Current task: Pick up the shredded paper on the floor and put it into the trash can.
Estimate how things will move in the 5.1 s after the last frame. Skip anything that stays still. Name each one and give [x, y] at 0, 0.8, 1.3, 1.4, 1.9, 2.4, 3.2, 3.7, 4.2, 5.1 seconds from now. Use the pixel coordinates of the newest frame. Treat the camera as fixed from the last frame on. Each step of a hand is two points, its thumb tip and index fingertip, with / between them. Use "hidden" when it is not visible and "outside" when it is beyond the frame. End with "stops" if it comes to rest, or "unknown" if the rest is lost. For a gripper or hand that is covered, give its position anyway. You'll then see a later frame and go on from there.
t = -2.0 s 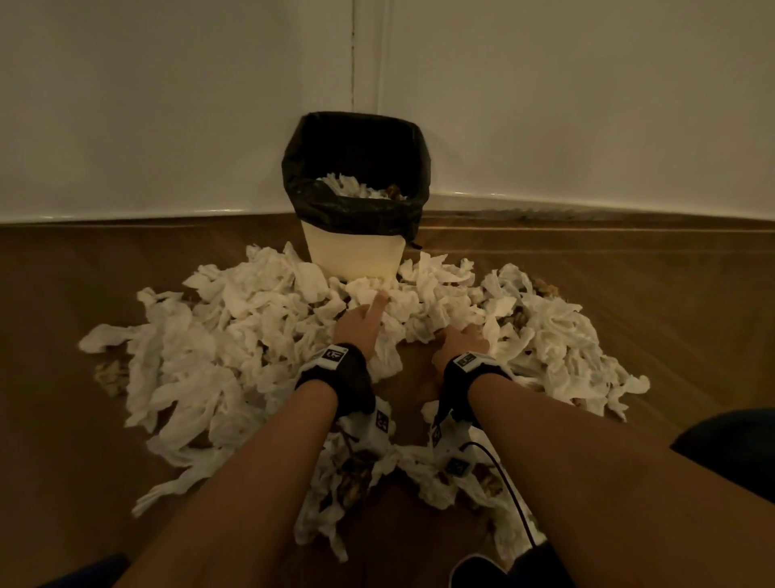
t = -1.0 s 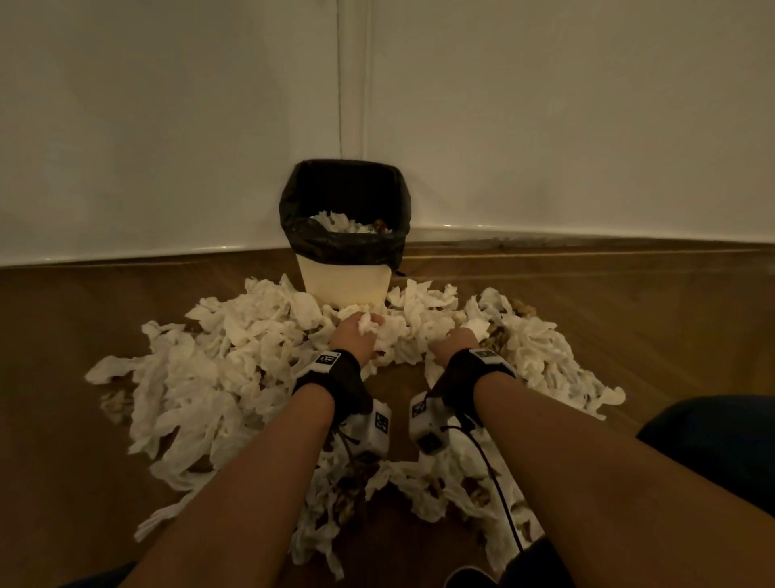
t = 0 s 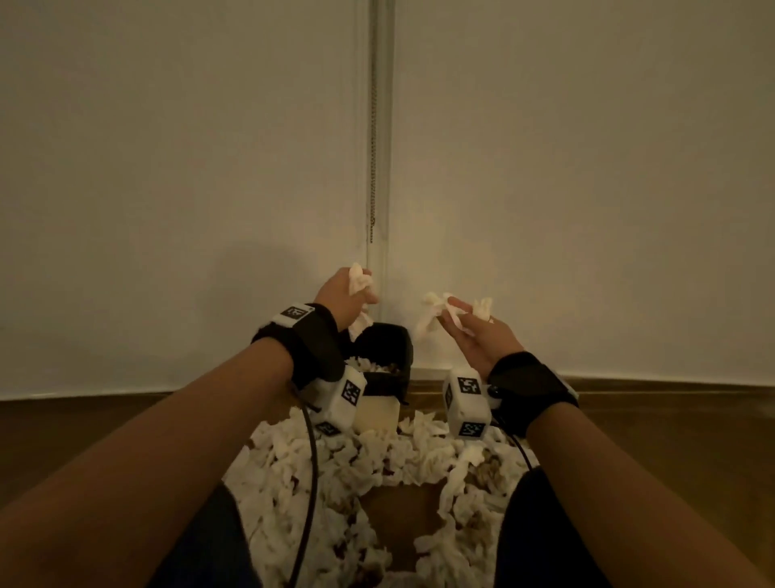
small wad of white paper: [360, 286] [375, 295] hidden hidden hidden hidden hidden hidden hidden hidden
crumpled white paper strip: [451, 310] [436, 321] [470, 326] [460, 332] [451, 330] hidden hidden hidden hidden hidden
left hand: [372, 291]/[375, 282] [379, 296]/[393, 279] [374, 263]/[374, 311] [361, 268]/[369, 309] [379, 302]/[379, 287] [321, 269]/[347, 294] [340, 308]/[348, 319] [374, 470]/[384, 473] [386, 564]/[381, 533] [403, 482]/[391, 499]
right hand: [456, 316]/[449, 303] [447, 309]/[436, 295] [473, 285]/[445, 319] [471, 298]/[453, 321] [448, 330]/[441, 312] [460, 302]/[441, 313] [435, 320]/[426, 337] [406, 415]/[404, 421] [409, 487]/[397, 489] [421, 549]/[421, 531]

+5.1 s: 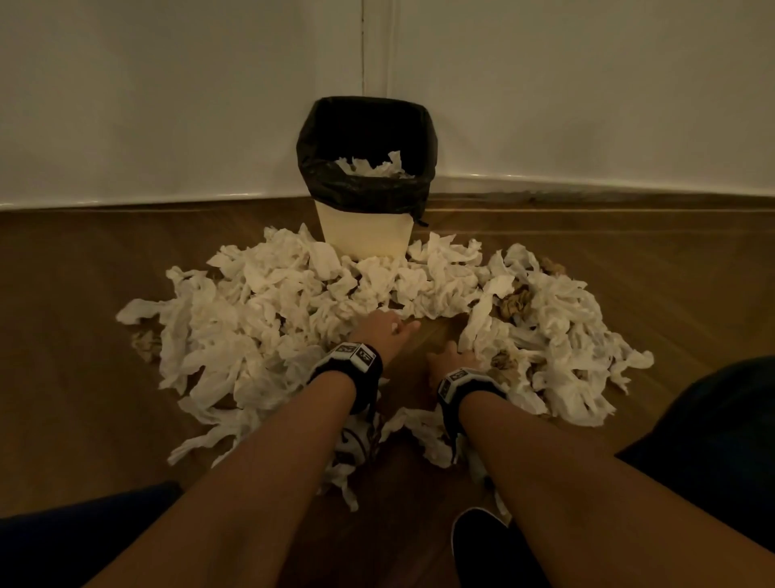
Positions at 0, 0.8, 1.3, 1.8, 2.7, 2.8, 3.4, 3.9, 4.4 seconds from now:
handful of white paper shreds: hidden [360, 227] [331, 137] [345, 116] [342, 126] [348, 133] [328, 117] [354, 151] [354, 151]
large handful of white paper shreds: hidden [449, 242] [446, 142] [480, 113] [493, 115] [489, 121] [435, 128] [386, 165] [386, 165]
left hand: [416, 321]/[400, 337] [353, 188]/[369, 226] [344, 142]/[326, 101] [340, 118]/[333, 96] [345, 90]/[364, 88] [338, 49]/[361, 95] [307, 49]/[328, 75] [316, 53]/[326, 101] [355, 147]/[367, 155]
right hand: [433, 384]/[432, 364] [485, 195]/[466, 210] [476, 106]/[476, 72] [537, 64]/[508, 46] [499, 51]/[489, 44] outside/[505, 57] [457, 52]/[441, 68] [441, 58]/[424, 85] [459, 140]/[433, 157]

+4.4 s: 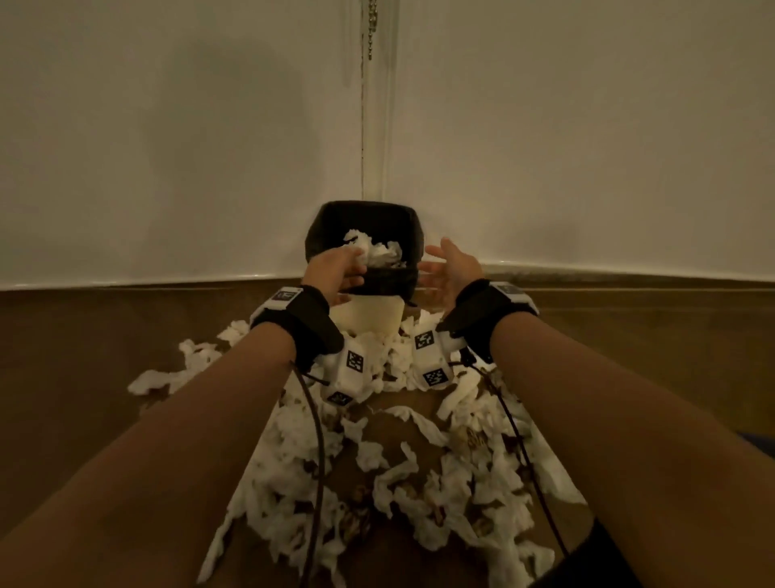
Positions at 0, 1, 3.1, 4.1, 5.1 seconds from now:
small bunch of white paper scraps: [369, 453] hidden [337, 282] [352, 240] hidden
long white paper strip bunch: [418, 422] [401, 412] [415, 245] [408, 251] [408, 251]
crumpled brown paper wad: hidden hidden [369, 499] [369, 499] [355, 522]
left hand: [356, 247]/[366, 253] [377, 444]/[374, 441] [326, 294]/[343, 277] [351, 246]/[355, 237] [310, 454]/[322, 458]
right hand: [441, 241]/[420, 252] [408, 406]/[412, 397] [449, 239]/[450, 234] [432, 244]/[426, 234] [339, 521]/[358, 468]

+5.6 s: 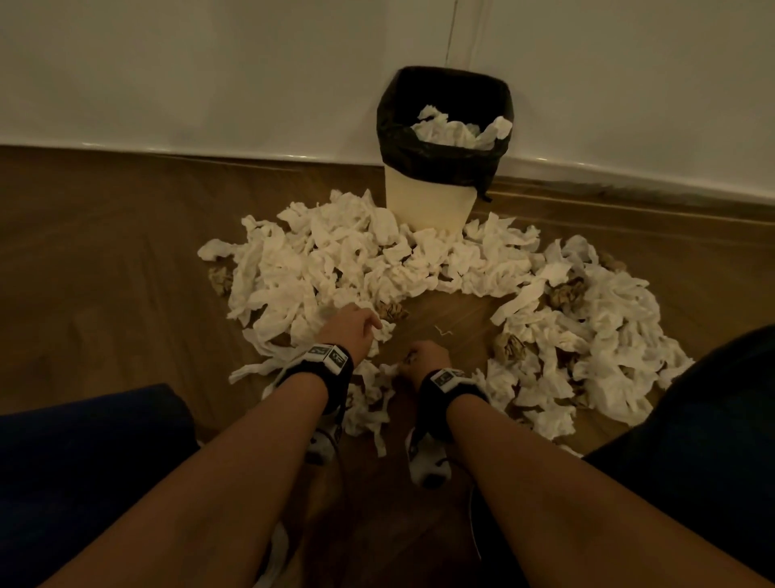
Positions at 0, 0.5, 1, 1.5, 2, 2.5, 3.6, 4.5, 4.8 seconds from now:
crumpled brown paper wad: [406, 367] [429, 338] [439, 329] [480, 272] [457, 188] [439, 119] stops
left hand: [367, 323]/[377, 325] [396, 319]/[399, 303] [402, 307]/[406, 300] [399, 232]/[418, 226] [422, 10]/[445, 64] [437, 97]/[437, 102] [338, 241]/[355, 239] [289, 371]/[284, 350] [279, 357]/[275, 350]
right hand: [400, 363]/[405, 365] [434, 318]/[434, 337] [438, 313]/[437, 311] [520, 212]/[488, 256] [598, 48]/[588, 54] [509, 92]/[494, 103] [408, 219]/[405, 229] [326, 312]/[315, 317] [316, 333]/[313, 332]

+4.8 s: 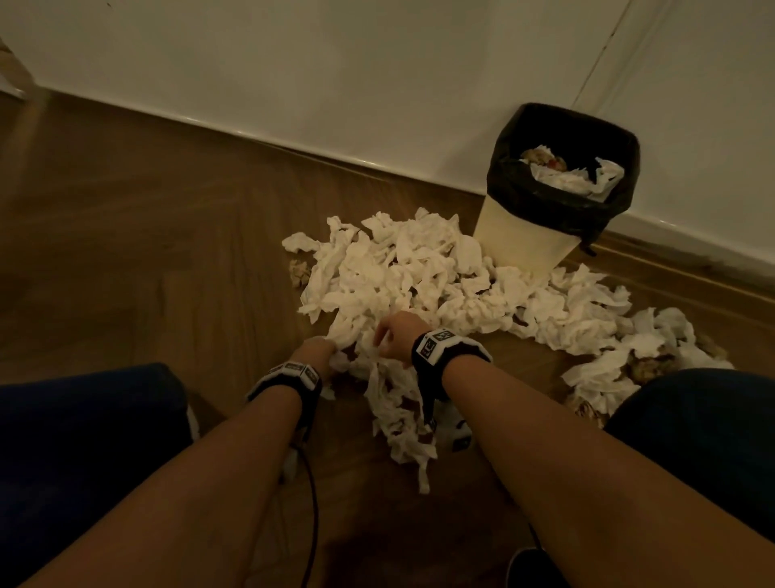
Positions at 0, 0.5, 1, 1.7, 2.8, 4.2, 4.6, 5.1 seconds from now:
bunch of torn white paper: [338, 361] [344, 322] [380, 262] [478, 236] [561, 138] [554, 166] stops
bunch of white paper strips: [386, 370] [388, 357] [450, 304] [643, 217] [616, 174] [587, 177] stops
small crumpled white paper piece: hidden hidden hidden hidden hidden [481, 361] [482, 351] [516, 369]
small white paper scrap: hidden hidden hidden hidden hidden [463, 400] [474, 413] hidden
left hand: [335, 361]/[331, 353] [348, 326]/[341, 316] [373, 273]/[370, 257] [473, 232]/[488, 214] [559, 129]/[558, 107] [451, 368]/[453, 359] [476, 427]/[483, 388] [480, 412]/[472, 398]
right hand: [379, 348]/[375, 346] [396, 324]/[388, 316] [478, 235]/[460, 245] [665, 224]/[627, 214] [637, 137]/[621, 147] [469, 339]/[503, 321] [493, 366]/[501, 374] [517, 363]/[512, 360]

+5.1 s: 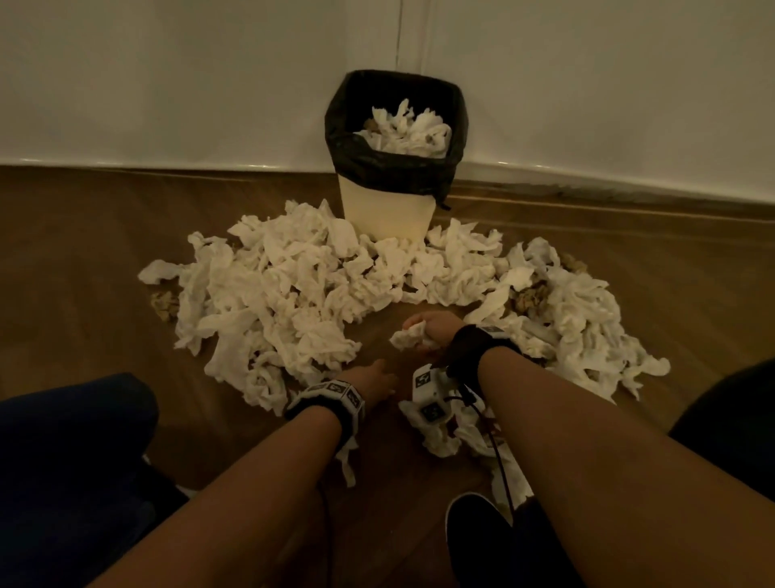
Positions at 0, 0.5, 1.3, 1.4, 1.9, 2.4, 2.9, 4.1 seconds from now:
small crumpled white paper piece: [409, 336] [437, 304] [436, 199] [436, 185] [436, 112] [428, 125] hidden hidden
small white paper scrap: hidden hidden hidden hidden [394, 108] [396, 124] hidden hidden
straggly clump of white paper shreds: [346, 458] [346, 458] [346, 458] [346, 458] [346, 458] [346, 458] [346, 458] [308, 429]
left hand: [393, 386]/[385, 374] [379, 306]/[381, 304] [406, 63]/[407, 55] [388, 74]/[397, 61] [381, 102]/[400, 109] [384, 111]/[387, 106] [341, 309]/[348, 315] [309, 427]/[306, 407]
right hand: [414, 328]/[405, 328] [433, 299]/[429, 290] [534, 22]/[509, 50] [518, 26]/[491, 67] [441, 110]/[434, 109] [449, 136]/[436, 105] [367, 284]/[353, 284] [316, 434]/[315, 410]

